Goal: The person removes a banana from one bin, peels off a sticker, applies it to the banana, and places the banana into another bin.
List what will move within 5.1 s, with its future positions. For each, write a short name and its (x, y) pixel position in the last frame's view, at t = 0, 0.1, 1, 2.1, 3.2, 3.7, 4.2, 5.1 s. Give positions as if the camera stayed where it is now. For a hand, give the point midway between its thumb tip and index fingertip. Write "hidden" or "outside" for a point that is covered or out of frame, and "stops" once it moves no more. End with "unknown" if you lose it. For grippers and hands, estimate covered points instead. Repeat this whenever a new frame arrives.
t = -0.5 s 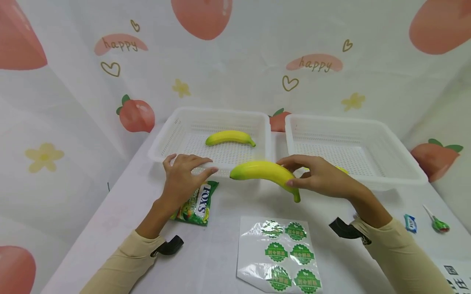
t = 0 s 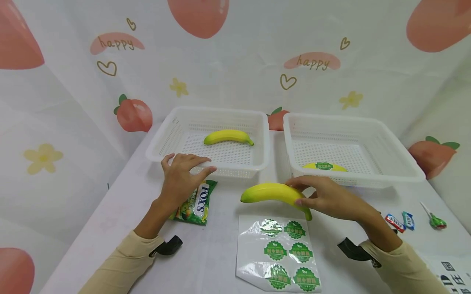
left hand: (209, 166) (209, 166) (210, 166) (256, 228) (253, 229) (254, 227) (254, 223) (256, 219)
right hand: (288, 197) (289, 199) (287, 197) (288, 198) (288, 200) (287, 200) (274, 221) (267, 228)

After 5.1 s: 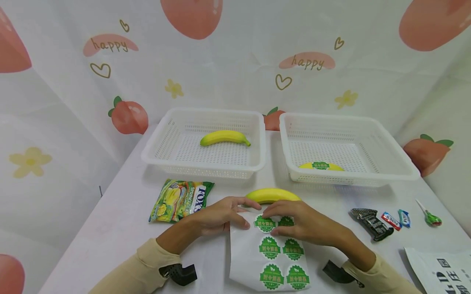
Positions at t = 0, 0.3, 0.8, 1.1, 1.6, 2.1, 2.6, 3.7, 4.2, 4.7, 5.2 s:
round green sticker: (265, 222) (264, 223) (263, 223) (267, 219) (268, 210) (269, 207) (273, 206) (274, 197) stops
left hand: (253, 220) (254, 221) (254, 227) (254, 222) (258, 216) (261, 212) (264, 206) (263, 197) (266, 195) stops
right hand: (264, 229) (267, 231) (270, 224) (273, 219) (276, 214) (276, 220) (280, 203) (281, 194) (279, 196) (276, 195) (272, 200)

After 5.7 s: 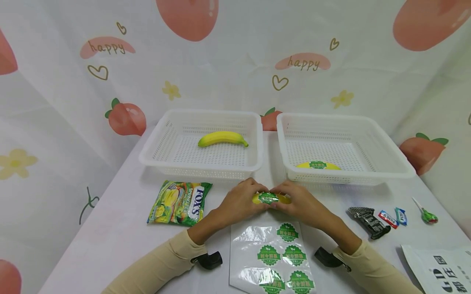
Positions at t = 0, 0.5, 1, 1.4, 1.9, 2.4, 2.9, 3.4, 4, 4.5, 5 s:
yellow banana: (272, 198) (272, 198) (272, 199) (273, 200) (274, 202) (275, 202) (301, 202) (336, 165) (332, 135) (322, 135) (317, 147)
round green sticker: (268, 198) (268, 198) (268, 199) (271, 200) (271, 202) (274, 201) (301, 201) (336, 164) (333, 134) (322, 134) (317, 145)
left hand: (268, 201) (265, 201) (264, 200) (277, 185) (298, 169) stops
right hand: (268, 202) (271, 201) (271, 202) (272, 202) (272, 200) (280, 204) (310, 203) (344, 168) (339, 137) (331, 138) (325, 148)

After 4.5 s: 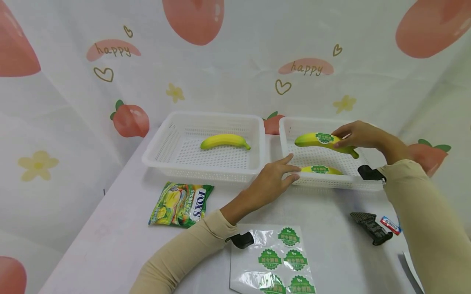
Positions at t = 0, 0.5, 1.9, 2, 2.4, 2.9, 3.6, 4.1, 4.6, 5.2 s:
yellow banana: (325, 140) (318, 151) (317, 164) stops
round green sticker: (325, 138) (319, 149) (315, 160) stops
left hand: (300, 175) (299, 175) (299, 175) (300, 176) (300, 176) (296, 178) (230, 167) (218, 171) stops
right hand: (333, 142) (327, 152) (325, 155) (324, 154) (320, 155) (317, 164) (318, 167) (317, 167) (300, 159) (266, 147)

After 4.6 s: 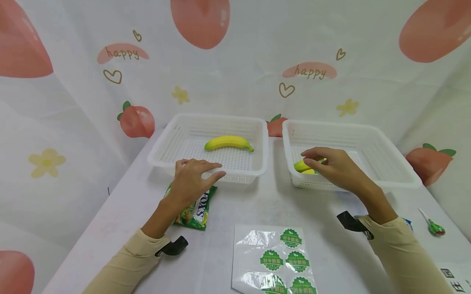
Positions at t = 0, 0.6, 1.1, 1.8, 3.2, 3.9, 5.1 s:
right hand: (302, 161) (269, 148) (251, 140) (238, 133) (228, 138) stops

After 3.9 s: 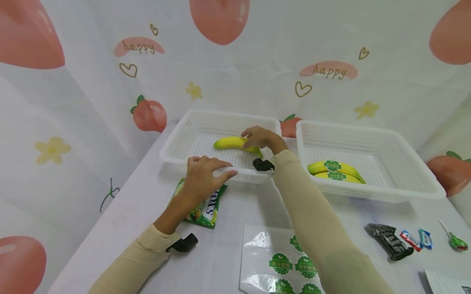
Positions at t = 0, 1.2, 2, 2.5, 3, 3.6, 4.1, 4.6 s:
yellow banana: (238, 142) (236, 136) (250, 138) (278, 164) (289, 191) (288, 204) stops
left hand: (232, 170) (231, 170) (231, 170) (231, 169) (231, 169) (232, 169) (241, 176) (270, 217)
right hand: (240, 142) (241, 139) (259, 145) (287, 173) (298, 198) (296, 209) (295, 206) (294, 205)

